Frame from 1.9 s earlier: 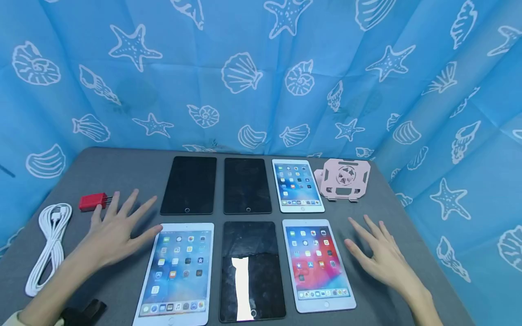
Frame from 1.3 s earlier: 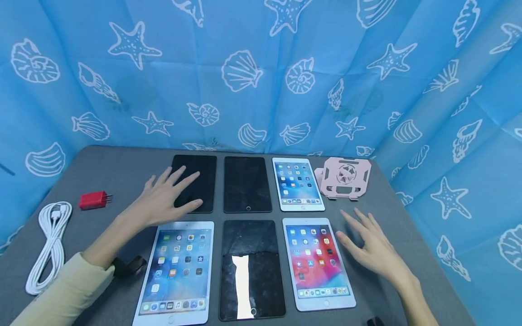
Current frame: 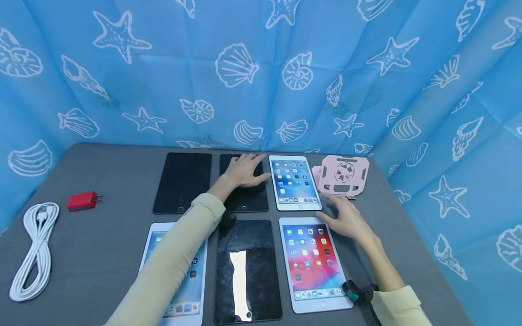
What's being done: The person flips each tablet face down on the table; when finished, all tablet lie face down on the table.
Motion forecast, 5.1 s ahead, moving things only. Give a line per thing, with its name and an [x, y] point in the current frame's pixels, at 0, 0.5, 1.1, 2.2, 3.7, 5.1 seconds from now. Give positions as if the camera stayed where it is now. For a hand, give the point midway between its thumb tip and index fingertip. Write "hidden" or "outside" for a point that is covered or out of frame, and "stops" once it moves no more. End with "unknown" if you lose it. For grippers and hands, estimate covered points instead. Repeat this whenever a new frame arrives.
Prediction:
white tablet with gold back: [294, 182] [294, 182] [295, 182] [296, 181] [294, 177] [279, 175]
left hand: [274, 163] [277, 163] [281, 163] [281, 165] [301, 150] [283, 147]
right hand: [325, 205] [324, 204] [323, 204] [318, 196] [309, 184] [286, 196]

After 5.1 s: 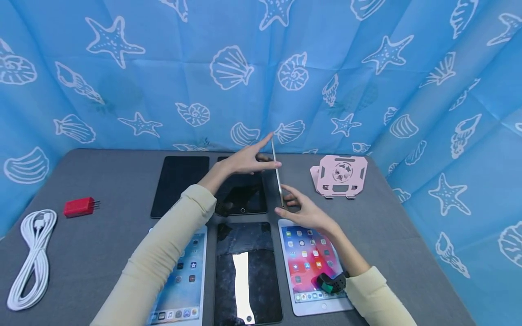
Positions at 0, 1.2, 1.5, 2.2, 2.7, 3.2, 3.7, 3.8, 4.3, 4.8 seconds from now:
white tablet with gold back: [277, 177] [277, 178] [280, 180] [287, 182] [289, 183] stops
left hand: [280, 148] [267, 160] [268, 163] [274, 171] [277, 175] [279, 176] [281, 178] stops
right hand: [284, 198] [286, 199] [290, 201] [298, 202] [301, 202] [303, 202] [304, 202] [304, 202] stops

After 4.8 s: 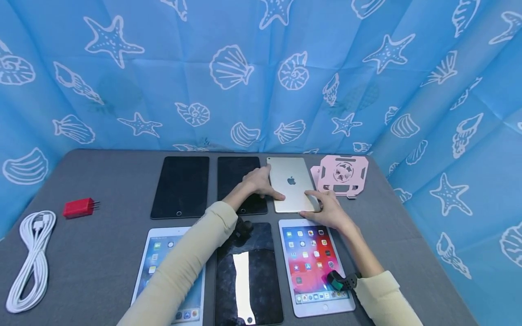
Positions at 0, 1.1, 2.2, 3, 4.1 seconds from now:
left hand: [283, 182] [245, 162] [230, 166] stops
right hand: [309, 203] [283, 196] [266, 204] [263, 199] [264, 196]

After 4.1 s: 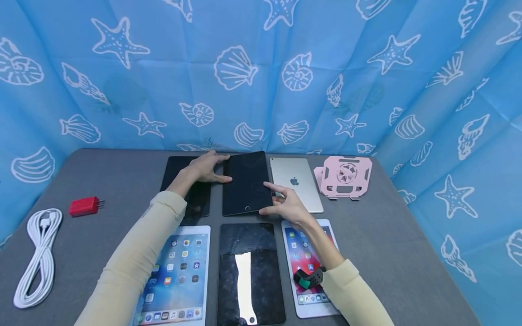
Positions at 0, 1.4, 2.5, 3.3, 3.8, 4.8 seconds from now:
black tablet with gray back: [246, 184] [264, 176] [254, 176] [247, 176] [242, 179] [242, 185]
left hand: [235, 167] [257, 168] [261, 141] [250, 140] [240, 146] [234, 167]
right hand: [267, 196] [280, 183] [261, 190] [257, 201] [255, 204] [257, 208]

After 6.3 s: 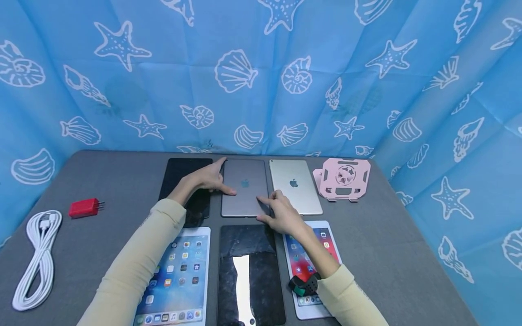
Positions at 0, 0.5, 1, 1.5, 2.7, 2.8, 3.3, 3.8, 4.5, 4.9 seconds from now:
left hand: [236, 172] [237, 173] [238, 173] [237, 176] [173, 161] [174, 162] [179, 173] stops
right hand: [261, 206] [262, 206] [263, 207] [253, 202] [224, 196] [221, 196] [203, 209] [202, 206] [202, 206] [207, 204]

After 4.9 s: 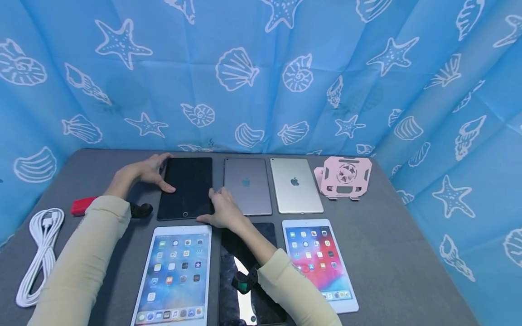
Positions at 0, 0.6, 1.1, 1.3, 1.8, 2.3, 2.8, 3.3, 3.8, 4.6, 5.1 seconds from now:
black tablet with gray back: [187, 187] [187, 188] [186, 188] [185, 186] [189, 182] [195, 179] [195, 177] [189, 176] [184, 177] [178, 178] [178, 179]
left hand: [180, 173] [180, 173] [179, 174] [179, 173] [185, 171] [194, 172] [200, 174] [194, 144] [186, 144] [179, 147] [179, 150]
right hand: [208, 202] [208, 201] [208, 198] [206, 196] [205, 189] [206, 186] [194, 186] [188, 190] [186, 199] [184, 202] [187, 205]

